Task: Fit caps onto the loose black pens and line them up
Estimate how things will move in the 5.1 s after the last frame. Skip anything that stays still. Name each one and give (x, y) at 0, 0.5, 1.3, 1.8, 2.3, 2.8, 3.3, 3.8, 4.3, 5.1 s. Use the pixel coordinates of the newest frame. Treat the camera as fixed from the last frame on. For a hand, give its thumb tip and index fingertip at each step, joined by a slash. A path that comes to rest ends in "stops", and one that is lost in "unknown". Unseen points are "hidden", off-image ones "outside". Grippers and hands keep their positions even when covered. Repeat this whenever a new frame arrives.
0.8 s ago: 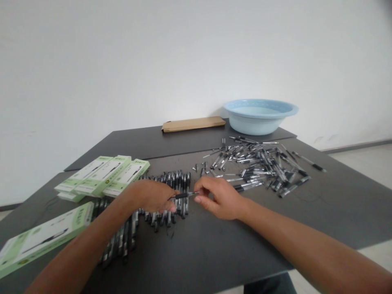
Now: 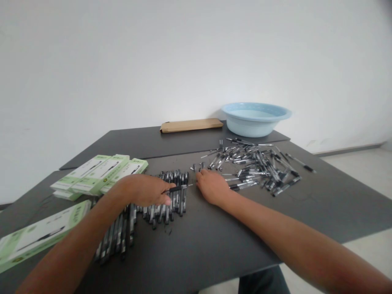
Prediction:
black gel pen: (173, 188) (174, 190) (176, 189) (176, 190) (177, 192) (178, 192) (179, 194) stops
small silver pen tip: hidden hidden (201, 178) (195, 187) (194, 188) (193, 190) (192, 191) stops
right hand: (199, 182)/(199, 181) (202, 182)/(198, 184) (202, 179)/(203, 178) (198, 186)/(197, 184) (198, 189)/(196, 187) (197, 192)/(195, 192) (195, 193)/(193, 192) (196, 194)/(195, 193) (194, 196)/(194, 195) (194, 201)/(194, 197)

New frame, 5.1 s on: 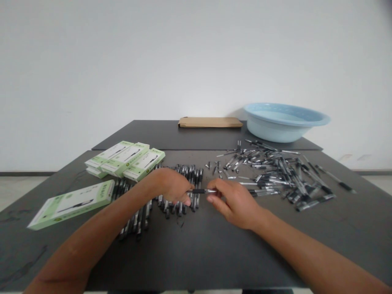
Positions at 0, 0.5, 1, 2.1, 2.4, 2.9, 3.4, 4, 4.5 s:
left hand: (188, 204)/(192, 198) (188, 205)/(191, 200) (189, 206)/(193, 199) (188, 206)/(192, 200) (189, 206)/(193, 198) (189, 205)/(193, 197) (190, 206)/(191, 198) (189, 201)/(192, 193) (185, 197)/(192, 186)
right hand: (210, 199)/(210, 195) (211, 199)/(210, 194) (211, 200)/(210, 196) (211, 199)/(211, 199) (210, 200)/(210, 197) (209, 200)/(210, 198) (208, 200)/(210, 199) (213, 198)/(210, 190) (265, 175)/(258, 173)

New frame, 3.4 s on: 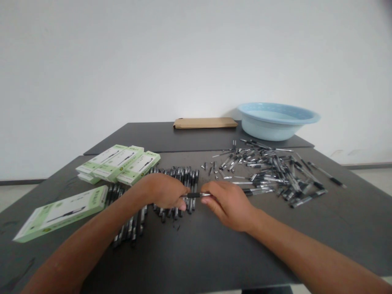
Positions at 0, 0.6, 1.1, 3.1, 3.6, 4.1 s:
clear pen cap with black clip: hidden hidden (256, 171) (217, 189) (216, 189) (214, 190)
left hand: (185, 209)/(187, 200) (184, 204)/(188, 195) (180, 200)/(188, 188) (183, 204)/(188, 196) stops
right hand: (203, 202)/(205, 200) (207, 200)/(205, 192) (260, 173)/(254, 172) (217, 193)/(213, 190) (216, 193)/(211, 189) (213, 196)/(208, 191)

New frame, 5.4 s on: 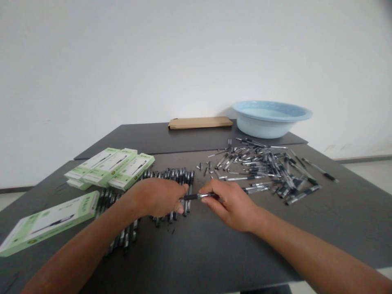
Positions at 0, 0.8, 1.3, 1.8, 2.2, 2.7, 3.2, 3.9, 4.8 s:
black gel pen: (190, 197) (194, 199) (196, 203) (192, 200) (194, 192) stops
left hand: (180, 208)/(185, 193) (187, 216)/(192, 199) (184, 221)/(194, 194) unknown
right hand: (205, 201)/(203, 199) (201, 203)/(194, 198) (209, 187)/(205, 186) (196, 202)/(194, 195) (236, 166)/(236, 168) (239, 178)/(238, 177) (232, 161)/(231, 159) (231, 155)/(224, 156) (236, 157)/(235, 162)

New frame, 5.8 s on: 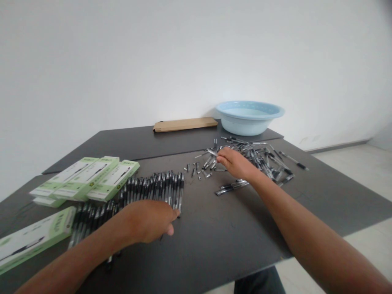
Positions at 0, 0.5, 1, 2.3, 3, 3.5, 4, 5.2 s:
clear pen barrel with black grip: (216, 155) (220, 167) (223, 171) (218, 161) (225, 240) (209, 189) (192, 192) (170, 193)
left hand: (167, 230)/(176, 221) (168, 230)/(175, 221) (166, 232)/(175, 226) (169, 229)/(178, 213) (169, 236)/(179, 220) (170, 233)/(179, 218) (177, 220)/(183, 188) (170, 205)/(175, 176)
right hand: (218, 158)/(219, 164) (225, 170)/(223, 171) (235, 182)/(232, 180) (222, 152)/(224, 151) (210, 242)/(207, 240) (204, 178)/(206, 178) (198, 178)/(199, 177) (227, 155)/(224, 155)

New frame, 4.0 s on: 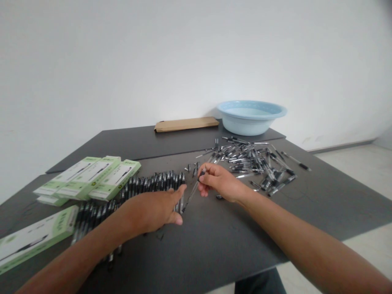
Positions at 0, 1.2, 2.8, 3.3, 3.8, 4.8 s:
clear pen barrel with black grip: (193, 192) (171, 193) hidden (165, 192) (163, 189) (165, 193)
thin ink refill: (205, 154) (205, 154) (197, 151) (182, 165) (173, 180) (167, 189)
left hand: (177, 219)/(184, 188) (171, 205)/(176, 176) unknown
right hand: (199, 178)/(200, 177) (228, 155)/(225, 155) (206, 152)/(205, 150) (206, 163)/(203, 160) (207, 170)/(204, 172) (202, 186)/(193, 187)

